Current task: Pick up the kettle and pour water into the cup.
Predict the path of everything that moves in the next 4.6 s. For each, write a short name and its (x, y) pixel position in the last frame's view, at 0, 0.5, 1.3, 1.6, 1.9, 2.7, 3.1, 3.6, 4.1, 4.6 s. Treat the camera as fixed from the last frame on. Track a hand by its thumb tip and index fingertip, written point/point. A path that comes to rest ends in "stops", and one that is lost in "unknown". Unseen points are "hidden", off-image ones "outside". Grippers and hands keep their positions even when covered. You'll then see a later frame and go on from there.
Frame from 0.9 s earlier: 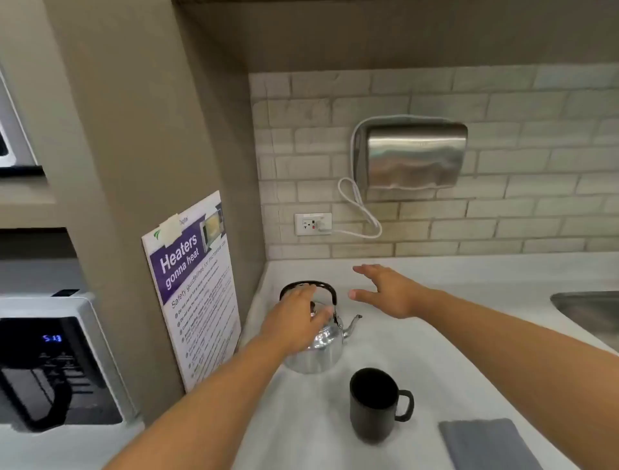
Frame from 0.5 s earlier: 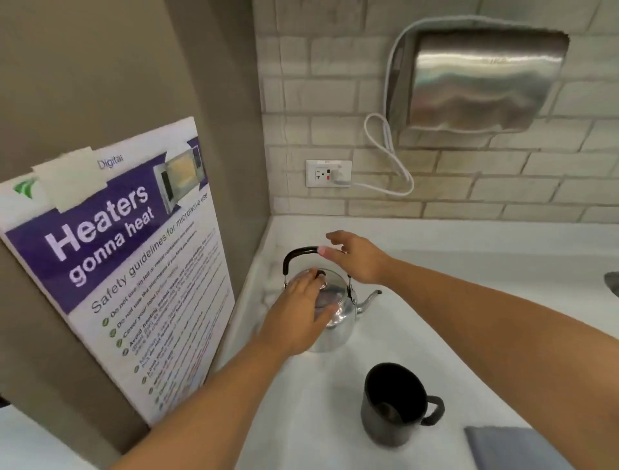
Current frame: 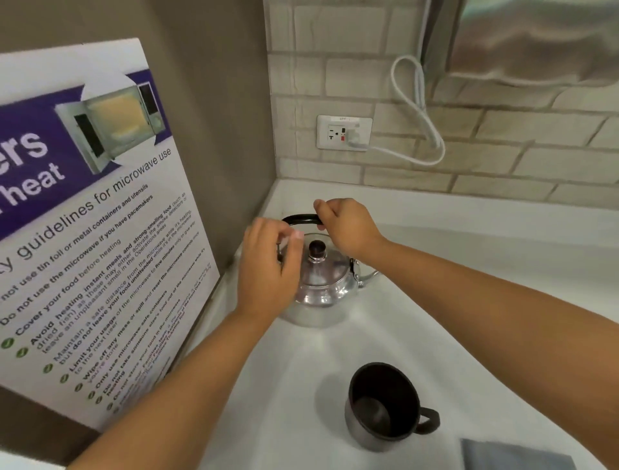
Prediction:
silver kettle with black handle: (317, 279) (301, 281) (270, 355) (268, 368) (273, 360) (268, 331) (269, 320) (273, 317) (281, 349) (291, 349)
left hand: (295, 230)/(292, 238) (259, 173)/(266, 223) (244, 244)/(225, 287) (265, 247)/(244, 294) (295, 242)/(276, 290) (333, 221)/(304, 257) (347, 212)/(313, 244) (363, 209)/(333, 242) (325, 237)/(297, 272) (285, 235)/(264, 276)
right hand: (319, 199)/(321, 228) (311, 173)/(306, 200) (429, 376)/(435, 419) (437, 361)/(440, 402) (438, 362)/(444, 405) (439, 364)/(445, 407) (439, 364)/(444, 408) (438, 363)/(442, 406) (436, 362)/(440, 406) (435, 362)/(433, 402)

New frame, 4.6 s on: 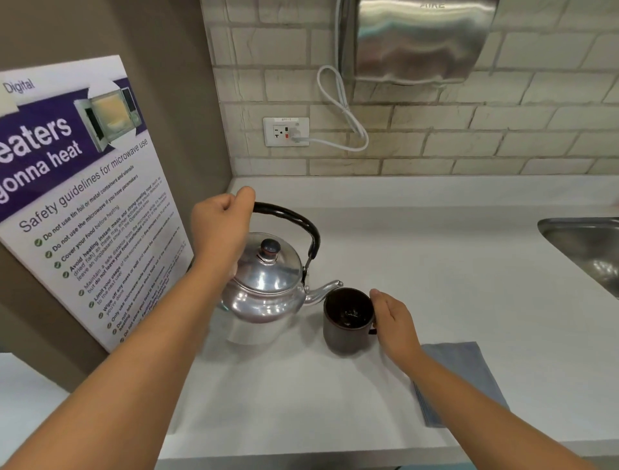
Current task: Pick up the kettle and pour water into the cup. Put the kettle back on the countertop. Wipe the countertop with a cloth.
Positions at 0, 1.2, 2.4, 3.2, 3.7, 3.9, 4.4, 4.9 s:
silver kettle with black handle: (263, 289) (280, 242) (280, 254) stops
gray cloth: (462, 378) (462, 378) (462, 378) (451, 349) (388, 269) (374, 279) (407, 413) (279, 352)
left hand: (248, 197)/(235, 226) (254, 199)/(249, 212) (263, 179)/(255, 203) (306, 351)/(291, 324) (309, 350)/(294, 326) (310, 351)/(294, 327) (298, 350)/(291, 329) (241, 354)/(249, 335)
right hand: (375, 290)/(376, 319) (290, 195)/(292, 205) (315, 186)/(314, 194) (424, 346)/(424, 318) (371, 269)/(369, 252) (361, 285)/(351, 267) (376, 417)/(379, 372) (253, 366)/(263, 329)

